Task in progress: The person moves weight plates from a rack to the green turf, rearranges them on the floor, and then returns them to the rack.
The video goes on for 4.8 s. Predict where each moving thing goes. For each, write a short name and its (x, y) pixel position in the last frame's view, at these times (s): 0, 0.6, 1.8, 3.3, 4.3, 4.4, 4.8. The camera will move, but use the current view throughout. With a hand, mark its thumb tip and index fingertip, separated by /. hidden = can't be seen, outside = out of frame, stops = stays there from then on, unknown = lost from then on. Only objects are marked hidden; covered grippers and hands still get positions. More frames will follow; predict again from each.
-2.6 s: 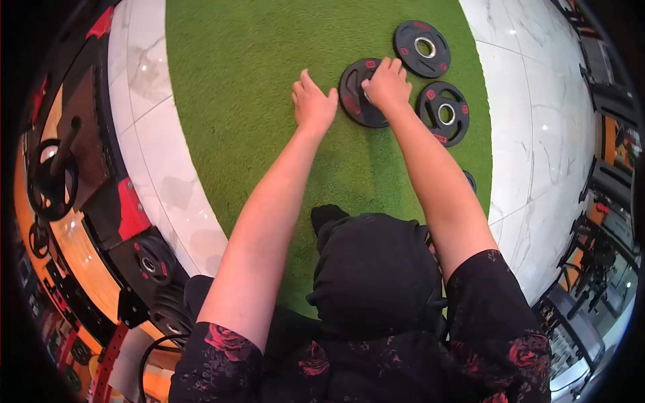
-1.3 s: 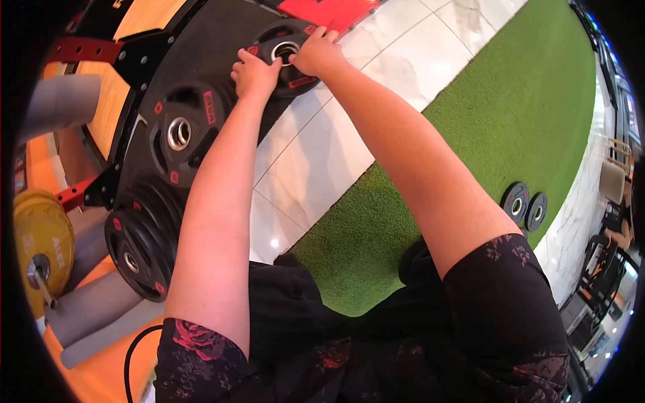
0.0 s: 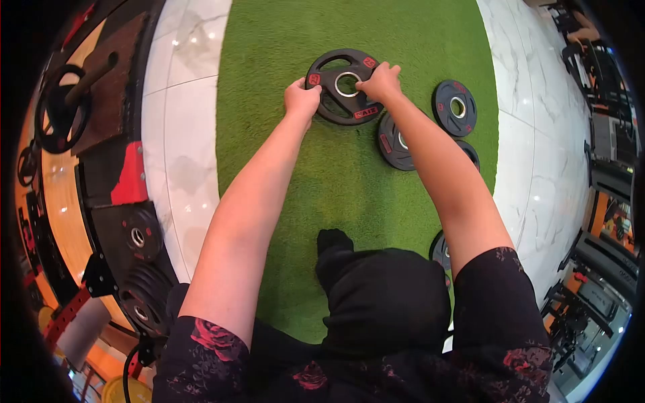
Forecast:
small black slotted weight plate: (345, 87) (395, 70) stops
small solid black weight plate: (140, 236) (140, 236) (140, 236) (176, 174) (324, 77) stops
left hand: (318, 86)/(303, 77) (368, 81)/(354, 57) (169, 197)/(160, 184) (172, 185)/(148, 193) (244, 109)/(230, 101) (206, 125)/(195, 118) (130, 227)/(120, 233)
right hand: (355, 87)/(384, 68) (388, 89)/(426, 74) (235, 195)/(224, 166) (176, 177)/(180, 132) (283, 99)/(300, 68) (253, 105)/(265, 74) (151, 212)/(146, 189)

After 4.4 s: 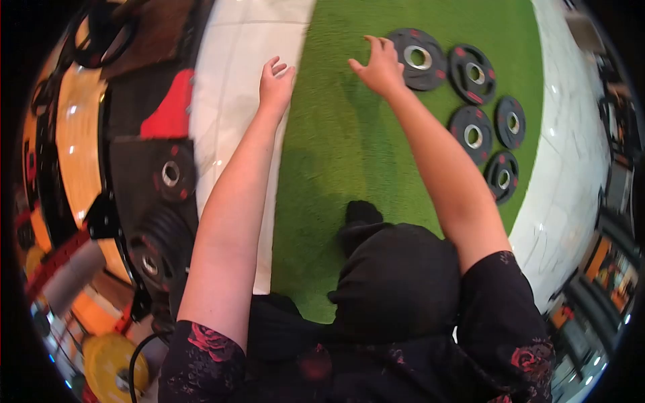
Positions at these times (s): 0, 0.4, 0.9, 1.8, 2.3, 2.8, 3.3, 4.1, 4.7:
small solid black weight plate: (172, 173) (172, 173) (177, 175) (337, 43) (338, 34) (326, 54) stops
left hand: (294, 67)/(277, 58) (159, 163)/(144, 169) (177, 179)/(160, 192) (332, 56)/(310, 45) (326, 84)/(309, 47) (285, 150)/(272, 130) (209, 288)/(198, 271) (184, 343)/(173, 328) (170, 348)/(148, 327)
right hand: (352, 62)/(370, 38) (195, 148)/(194, 122) (178, 172)/(181, 143) (346, 43)/(358, 19) (348, 56)/(346, 48) (323, 135)/(312, 118) (295, 277)/(296, 261) (302, 361)/(304, 346) (352, 363)/(358, 344)

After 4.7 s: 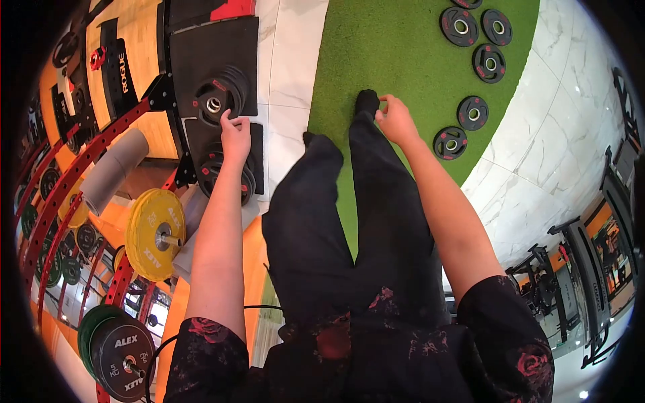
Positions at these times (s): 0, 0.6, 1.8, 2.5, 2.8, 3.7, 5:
large black tri-grip weight plate: (215, 104) (215, 104) (215, 104) (215, 104) (215, 104) (235, 50) (361, 7)
left hand: (248, 116)/(229, 110) (240, 103)/(227, 95) (215, 105)/(192, 117) (214, 106)/(194, 118) (214, 106)/(194, 118) (230, 54)/(197, 57) (344, 6)/outside
right hand: (378, 111)/(381, 99) (326, 100)/(338, 87) (222, 97)/(228, 78) (221, 98)/(228, 76) (217, 104)/(226, 75) (243, 50)/(263, 23) (365, 6)/outside

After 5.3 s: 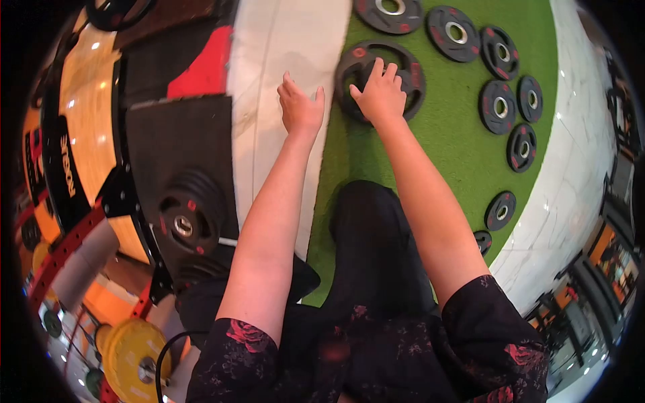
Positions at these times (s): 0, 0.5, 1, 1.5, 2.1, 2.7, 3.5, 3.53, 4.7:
large black tri-grip weight plate: (184, 225) (184, 225) (184, 225) (234, 169) (441, 157) (449, 144) stops
left hand: (321, 89)/(285, 73) (161, 209)/(142, 217) (184, 220)/(169, 232) (229, 172)/(186, 173) (434, 153)/(417, 120) (446, 137)/(443, 103) (187, 138)/(164, 128) (176, 148)/(154, 142) (182, 228)/(175, 233)
right hand: (354, 90)/(381, 62) (190, 204)/(187, 171) (189, 222)/(177, 185) (243, 164)/(264, 114) (446, 162)/(477, 155) (455, 142)/(485, 139) (295, 117)/(302, 91) (271, 128)/(276, 102) (204, 199)/(203, 183)

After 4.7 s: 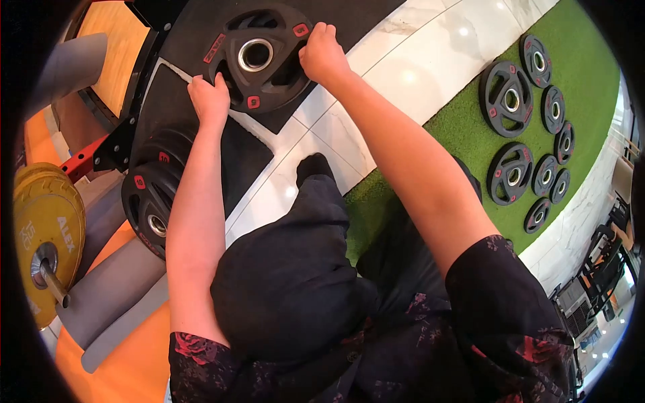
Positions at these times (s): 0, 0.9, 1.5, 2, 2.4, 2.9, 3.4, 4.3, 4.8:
large black tri-grip weight plate: (256, 56) (474, 110) (495, 209) (457, 238) (481, 235) (481, 229) stops
large black tri-grip weight plate: hidden (289, 61) (289, 61) (289, 61) (289, 61) (289, 61) (289, 61) (261, 51) (258, 52)
left hand: (220, 73)/(200, 76) (468, 72)/(447, 73) (500, 190)/(496, 180) (459, 220)/(461, 212) (473, 227)/(486, 203) (481, 210)/(485, 195) (446, 39)/(442, 27) (255, 51)/(215, 36) (255, 50)/(214, 38)
right hand: (300, 53)/(318, 37) (482, 136)/(487, 131) (487, 228)/(490, 226) (447, 255)/(450, 251) (475, 240)/(478, 257) (472, 237)/(473, 254) (498, 184)/(510, 184) (278, 48)/(316, 23) (277, 49)/(314, 24)

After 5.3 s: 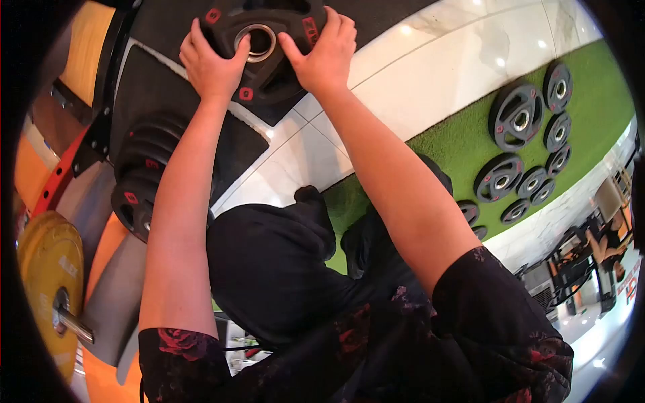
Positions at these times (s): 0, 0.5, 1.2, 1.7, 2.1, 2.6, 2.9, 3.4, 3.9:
large black tri-grip weight plate: (256, 44) (262, 41) (246, 51) (229, 58) (243, 44) (267, 48) (265, 60) (422, 170) (464, 202)
left hand: (249, 37)/(198, 20) (249, 37)/(199, 17) (249, 37)/(195, 23) (245, 39)/(189, 29) (212, 52)/(192, 29) (212, 41)/(193, 29) (207, 54)/(189, 41) (362, 117)/(359, 98) (441, 157)/(447, 143)
right hand: (279, 39)/(331, 8) (284, 36)/(332, 9) (283, 35)/(332, 9) (283, 35)/(324, 11) (285, 35)/(327, 9) (301, 51)/(331, 26) (303, 66)/(331, 21) (419, 165)/(447, 149) (444, 194)/(465, 192)

